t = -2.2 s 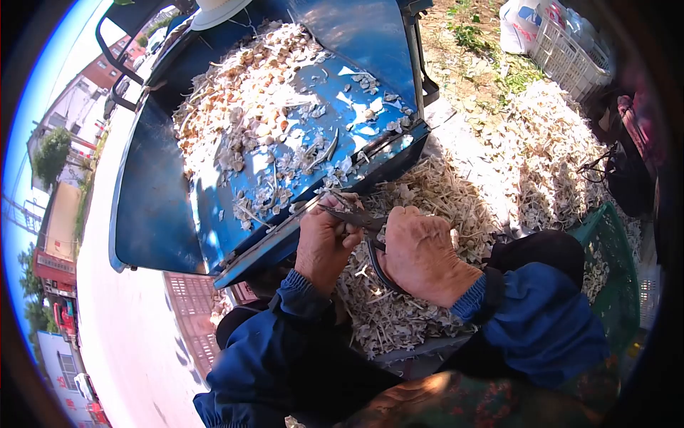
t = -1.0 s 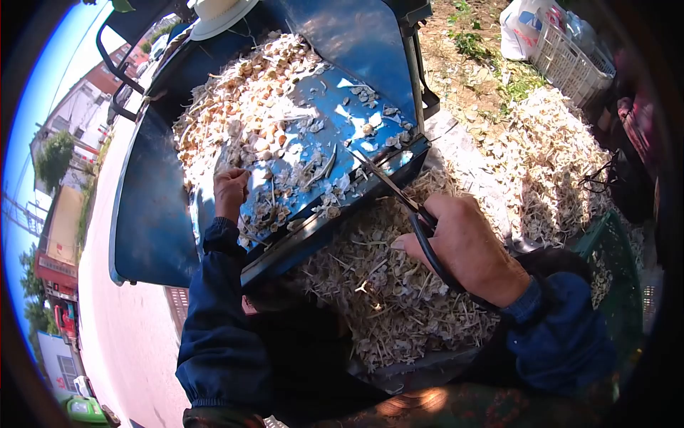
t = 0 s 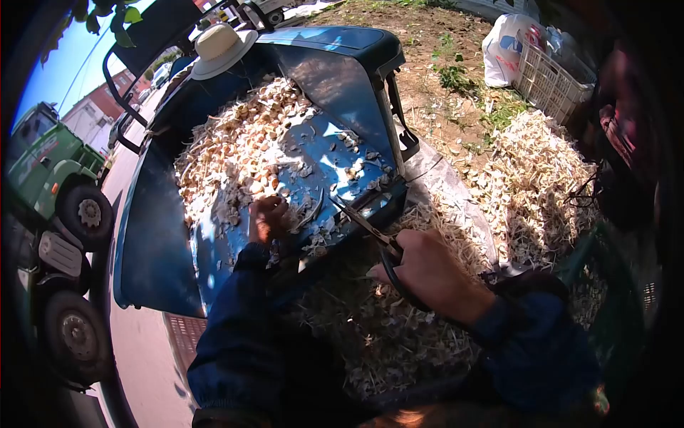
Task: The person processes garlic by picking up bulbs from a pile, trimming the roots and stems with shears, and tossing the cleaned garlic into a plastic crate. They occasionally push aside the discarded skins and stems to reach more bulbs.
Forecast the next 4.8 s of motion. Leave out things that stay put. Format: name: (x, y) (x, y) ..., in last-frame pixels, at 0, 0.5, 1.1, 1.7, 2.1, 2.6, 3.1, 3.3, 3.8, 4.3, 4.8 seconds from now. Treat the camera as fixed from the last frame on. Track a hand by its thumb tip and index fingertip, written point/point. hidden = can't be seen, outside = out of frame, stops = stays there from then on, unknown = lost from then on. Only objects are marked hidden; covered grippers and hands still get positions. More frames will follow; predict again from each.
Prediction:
black-handled metal shears: (387, 244) (369, 245) (369, 227) (361, 224) (364, 241) (361, 258) (356, 282) (347, 266) (376, 244) (391, 232) (386, 235)
garlic bulb: (274, 209) (324, 220) hidden hidden hidden hidden hidden hidden hidden hidden hidden
garlic bulb: hidden hidden hidden hidden (237, 218) (298, 248) (304, 257) (311, 261) hidden hidden hidden
left hand: (285, 202)/(284, 207) (325, 226)/(328, 222) (240, 228)/(242, 234) (241, 219)/(237, 218) (238, 212)/(239, 214) (301, 257)/(303, 243) (313, 270)/(315, 263) (314, 272)/(318, 260) (195, 348)/(183, 338) (241, 188)/(237, 181) (264, 212)/(265, 204)
right hand: (375, 270)/(400, 263) (354, 273)/(394, 262) (362, 232)/(377, 278) (346, 239)/(374, 270) (341, 256)/(376, 273) (353, 293)/(390, 258) (345, 305)/(382, 286) (338, 296)/(361, 307) (349, 267)/(397, 273) (368, 249)/(398, 256) (363, 256)/(402, 261)

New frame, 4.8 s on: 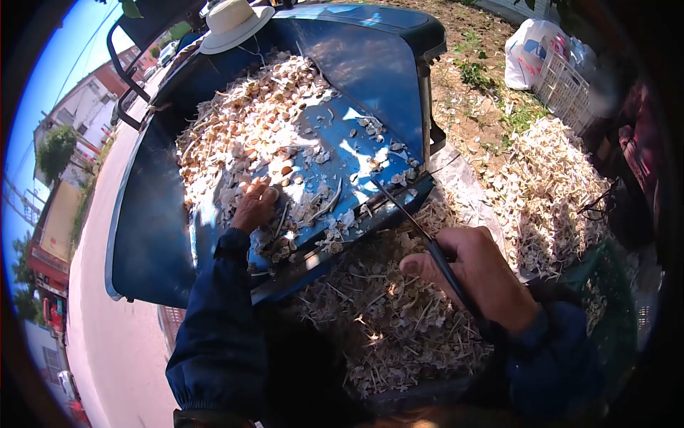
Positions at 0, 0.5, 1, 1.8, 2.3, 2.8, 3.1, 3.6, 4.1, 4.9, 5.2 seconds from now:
black-handled metal shears: (431, 244) (442, 243) (460, 244) (448, 239) (400, 239) (403, 274) (439, 243) (464, 232) (488, 232) (480, 243) (453, 248)
garlic bulb: hidden hidden hidden (281, 171) (350, 202) (358, 236) hidden hidden hidden hidden hidden
garlic bulb: hidden hidden hidden hidden hidden hidden hidden hidden hidden (297, 162) (334, 197)
left hand: (273, 199)/(274, 191) (288, 167)/(287, 165) (256, 158)/(258, 158) (282, 171)/(285, 161) (354, 210)/(353, 193) (359, 241)/(354, 233) (328, 222)/(325, 221) (284, 175)/(276, 180) (287, 157)/(283, 159) (303, 160)/(305, 157) (340, 206)/(343, 200)
right hand: (406, 267)/(443, 273) (419, 265)/(460, 268) (435, 266)/(480, 270) (429, 256)/(460, 269) (380, 268)/(425, 271) (386, 291)/(421, 310) (452, 228)/(433, 292) (461, 231)/(457, 288) (491, 236)/(481, 291) (476, 255)/(476, 298) (432, 279)/(467, 280)

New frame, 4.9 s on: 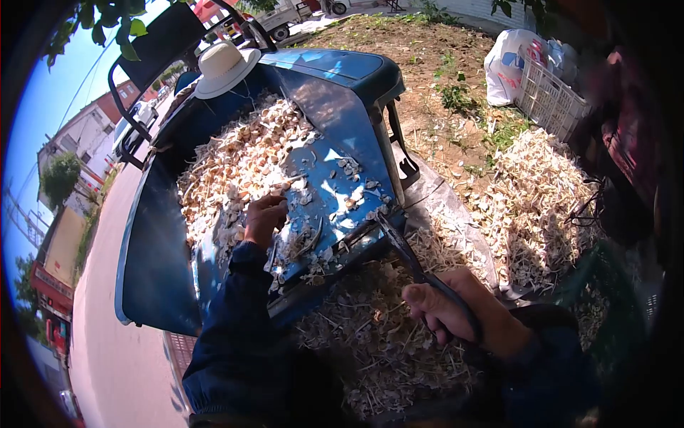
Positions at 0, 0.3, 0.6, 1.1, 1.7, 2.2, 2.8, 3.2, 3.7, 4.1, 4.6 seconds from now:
black-handled metal shears: (419, 274) (399, 279) (387, 282) (423, 262) (395, 281) (381, 296) (388, 286) (372, 310) (361, 316) (367, 285) (377, 271)
garlic bulb: (280, 205) (302, 239) (304, 254) hidden hidden hidden hidden hidden hidden hidden hidden
garlic bulb: hidden hidden hidden hidden (271, 236) (316, 279) (311, 290) (202, 420) hidden hidden hidden
left hand: (285, 204)/(288, 201) (306, 246)/(310, 242) (304, 255)/(314, 247) (256, 231)/(253, 234) (283, 237)/(281, 234) (336, 286)/(333, 269) (322, 304)/(315, 281) (208, 423)/(207, 417) (220, 425)/(202, 415) (208, 267)/(208, 263) (242, 243)/(245, 238)
right hand: (408, 285)/(424, 321) (377, 306)/(419, 305) (365, 304)/(406, 304) (400, 277)/(429, 297) (375, 306)/(419, 304) (369, 324)/(408, 301) (372, 312)/(390, 327) (363, 323)/(394, 324) (347, 335)/(386, 334) (345, 301)/(383, 314) (351, 295)/(395, 308)

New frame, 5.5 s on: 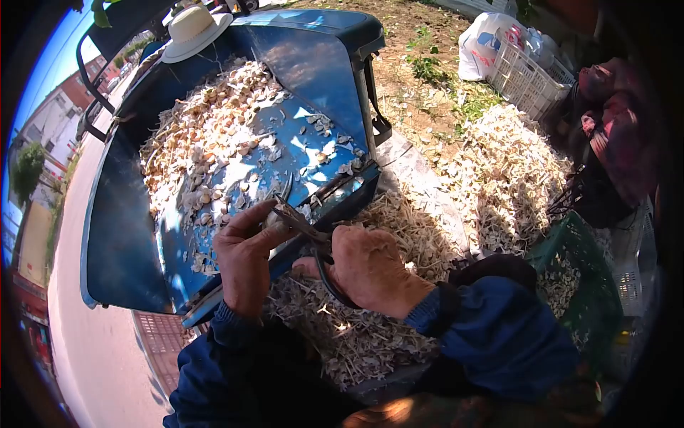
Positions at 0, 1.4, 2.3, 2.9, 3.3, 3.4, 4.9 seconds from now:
black-handled metal shears: (318, 240) (341, 234) (380, 196) (352, 236) (372, 193) (379, 200) (363, 217)
garlic bulb: (277, 219) (285, 264) (317, 272) (326, 267) (148, 277) (135, 336) hidden
left hand: (279, 224)/(274, 202) (282, 263)/(295, 241) (307, 287)/(328, 245) (329, 246)/(343, 258) (143, 275)/(154, 287) (138, 333)/(146, 342) (216, 228)/(215, 229)
right hand: (302, 270)/(346, 254) (317, 252)/(340, 275) (363, 227)/(360, 235) (344, 260)/(349, 257) (354, 233)/(359, 232) (357, 238)/(361, 238) (356, 253)/(377, 246)

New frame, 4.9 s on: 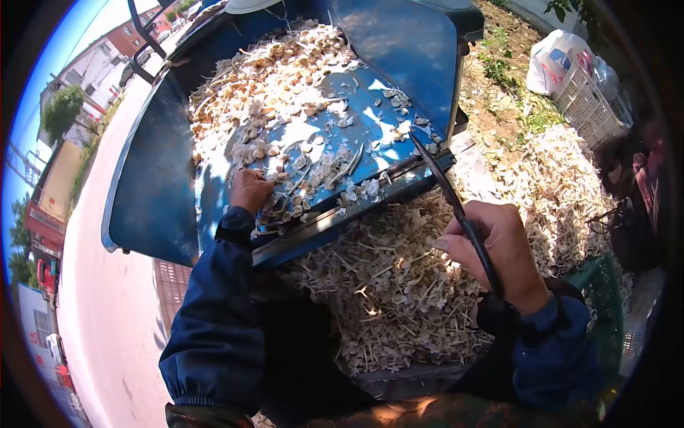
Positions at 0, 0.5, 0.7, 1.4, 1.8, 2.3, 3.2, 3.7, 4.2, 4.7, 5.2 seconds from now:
black-handled metal shears: (457, 208) (472, 225) (465, 230) (479, 228) (481, 231) (475, 227) (453, 221) (411, 197) (410, 217) (448, 202) (436, 200)
garlic bulb: hidden hidden hidden hidden hidden (276, 151) (276, 163) (369, 172) (386, 175) hidden hidden
left hand: (267, 186)/(265, 187) (285, 176)/(283, 178) (290, 177)/(285, 179) (288, 159)/(277, 158) (280, 147)/(274, 149) (278, 146)/(281, 149) (267, 151)/(281, 154) (384, 171)/(388, 180) (383, 164)/(390, 172) (261, 173)/(265, 179) (257, 169)/(254, 172)
right hand: (442, 245)/(463, 241) (454, 247)/(478, 244) (452, 250)/(464, 243) (460, 250)/(482, 242) (464, 254)/(489, 244) (457, 253)/(485, 246) (437, 241)/(466, 238) (392, 226)/(437, 216) (394, 237)/(422, 234) (453, 195)/(438, 252) (431, 202)/(432, 255)

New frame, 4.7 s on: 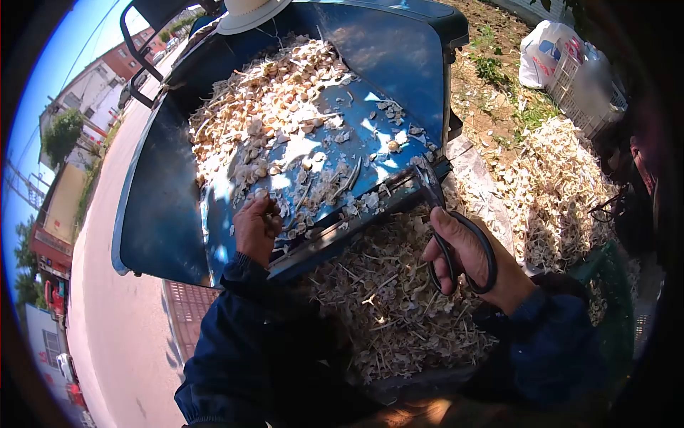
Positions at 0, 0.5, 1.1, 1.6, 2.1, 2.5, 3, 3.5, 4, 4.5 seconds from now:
black-handled metal shears: (441, 212) (430, 211) (401, 228) (456, 210) (450, 210) (423, 221) (442, 219) (497, 200) (455, 202) (441, 225)
garlic bulb: hidden hidden hidden hidden hidden (315, 165) (408, 175) hidden hidden hidden
left hand: (263, 193)/(268, 199) (260, 188)/(258, 191) (310, 183)/(321, 171) (251, 179)/(251, 179) (274, 171)/(272, 171) (315, 164)/(318, 166) (411, 176)/(408, 169) (194, 285)/(199, 284) (225, 210)/(230, 204) (252, 206)/(248, 204)
right hand: (445, 206)/(436, 260) (424, 214)/(431, 263) (384, 249)/(421, 260) (432, 225)/(460, 242) (440, 224)/(451, 236) (408, 251)/(444, 248) (429, 243)/(457, 252) (499, 194)/(480, 244) (442, 208)/(453, 246) (418, 242)/(452, 265)

